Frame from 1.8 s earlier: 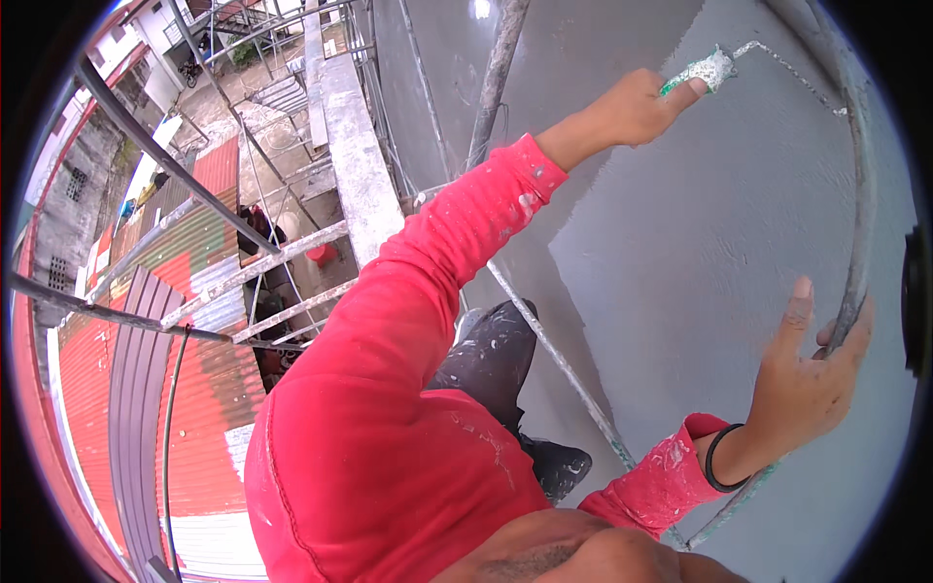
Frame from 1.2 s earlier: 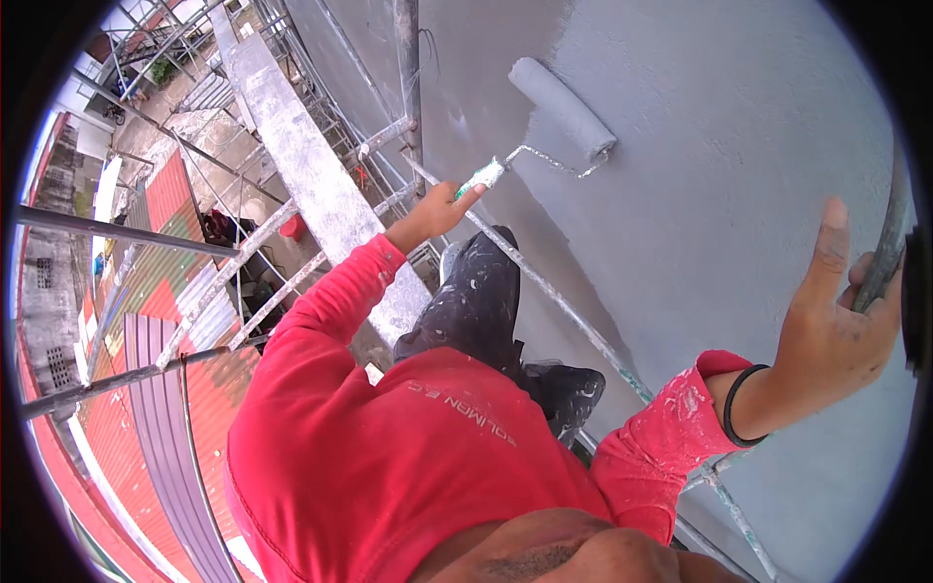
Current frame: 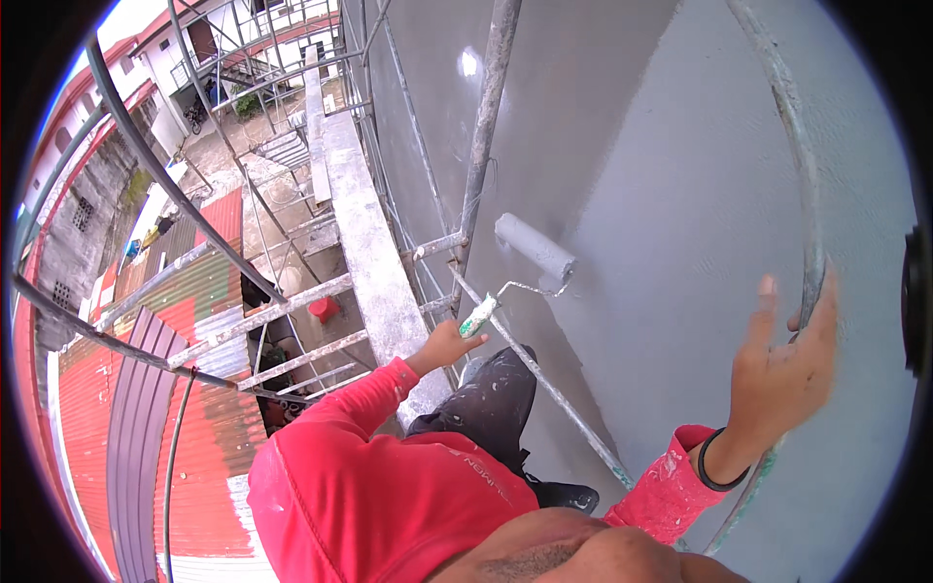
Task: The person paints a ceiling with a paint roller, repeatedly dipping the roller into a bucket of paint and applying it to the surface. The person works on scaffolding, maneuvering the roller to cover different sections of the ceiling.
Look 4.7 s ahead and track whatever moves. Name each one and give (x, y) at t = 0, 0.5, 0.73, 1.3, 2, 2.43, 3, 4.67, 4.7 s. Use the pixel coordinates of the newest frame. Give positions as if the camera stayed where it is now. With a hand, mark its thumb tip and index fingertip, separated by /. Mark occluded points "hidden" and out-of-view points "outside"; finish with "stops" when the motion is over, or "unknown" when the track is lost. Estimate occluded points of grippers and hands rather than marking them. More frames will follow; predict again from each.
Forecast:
paint roller with green handle: (531, 252) (537, 167) (543, 179) (591, 242) (524, 296) hidden hidden hidden hidden
left hand: (483, 337)/(460, 346) (524, 315)/(508, 328) (555, 351)/(540, 357) (540, 420)/(545, 406) (792, 270)/(797, 291) (807, 262)/(785, 318) (813, 271)/(784, 324) (814, 279)/(782, 317) (816, 280)/(784, 318)
right hand: (774, 279)/(820, 262) (751, 354)/(796, 338) (553, 360)/(589, 322) (568, 371)/(580, 360) (516, 408)/(524, 405) unknown

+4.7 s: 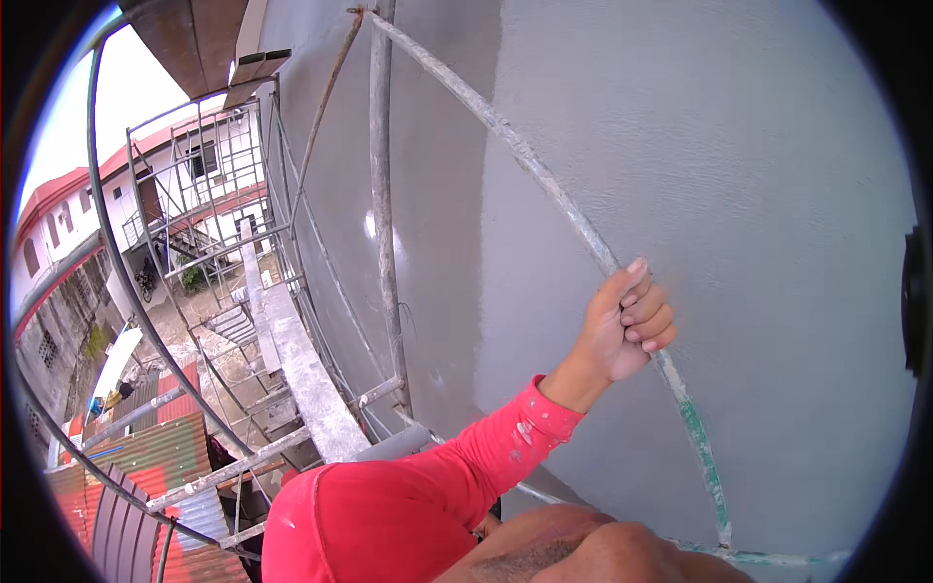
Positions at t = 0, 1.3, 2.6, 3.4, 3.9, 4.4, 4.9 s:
left hand: (633, 257)/(623, 302) (636, 260)/(624, 305) (621, 265)/(611, 303) (618, 265)/(608, 303) (615, 263)/(603, 300) (621, 256)/(607, 293) (628, 254)/(603, 286)

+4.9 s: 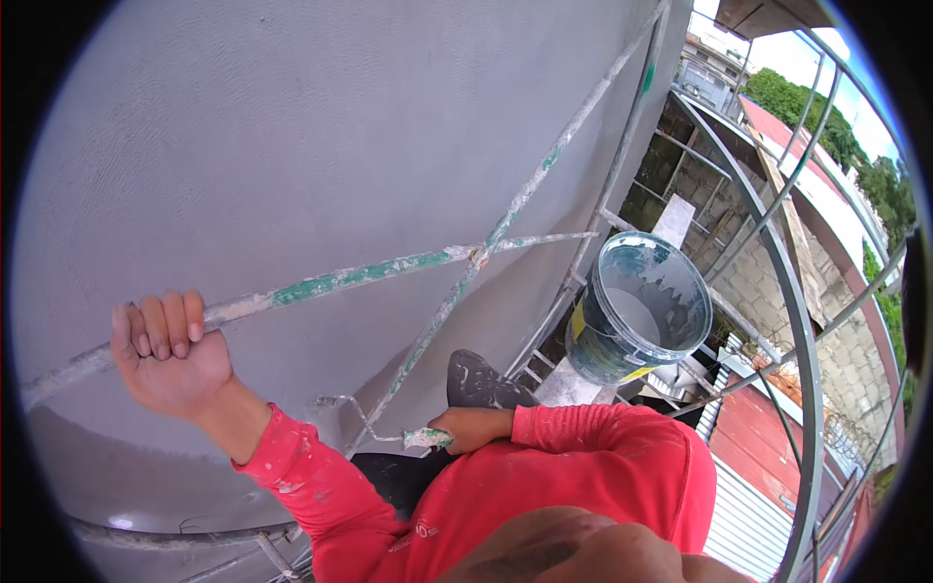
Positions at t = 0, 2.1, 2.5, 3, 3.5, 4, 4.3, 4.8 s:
paint roller with green handle: (350, 423) (635, 294) (635, 291) (629, 297) (627, 298) (632, 289) (628, 289) (649, 284)
right hand: (451, 449)/(436, 442) (660, 290)/(663, 299) (661, 287)/(663, 296) (652, 290)/(653, 299) (653, 289)/(654, 299) (655, 293)/(655, 302) (659, 288)/(657, 297) (673, 315)/(663, 323)

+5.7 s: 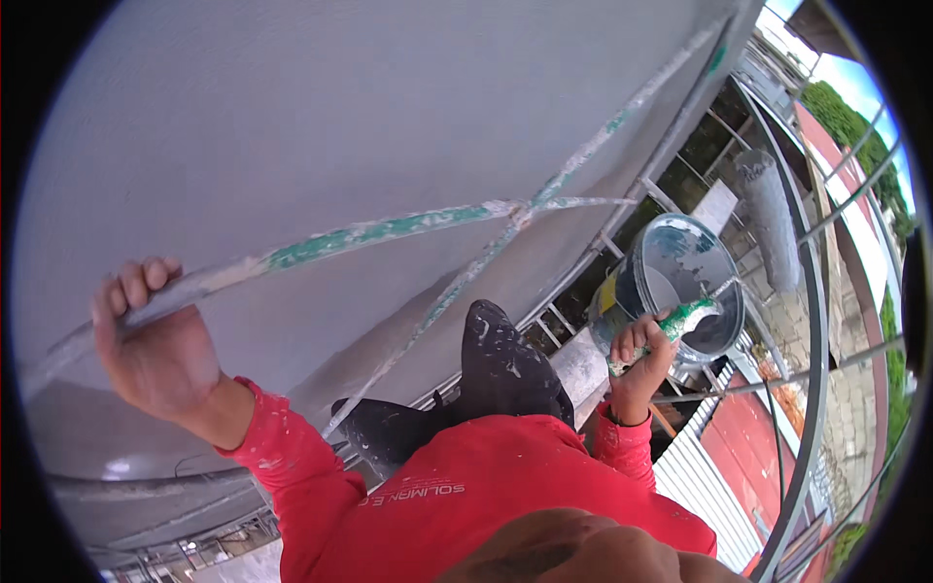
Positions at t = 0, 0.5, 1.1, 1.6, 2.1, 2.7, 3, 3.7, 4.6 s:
paint roller with green handle: (761, 240) (463, 99) (110, 355) (104, 472) (81, 395) hidden hidden hidden (39, 387)
left hand: (102, 314)/(117, 312) (427, 398)/(376, 343) (275, 439)/(256, 431) (211, 492)/(214, 495) (160, 440)/(172, 448) (65, 431)/(78, 433) unknown
right hand: (652, 325)/(661, 315) (417, 364)/(420, 318) (283, 455)/(255, 423) (347, 294)/(350, 222) (292, 218)/(302, 175) (297, 228)/(301, 184) (296, 233)/(302, 193) (285, 242)/(290, 210) (312, 213)/(313, 183)

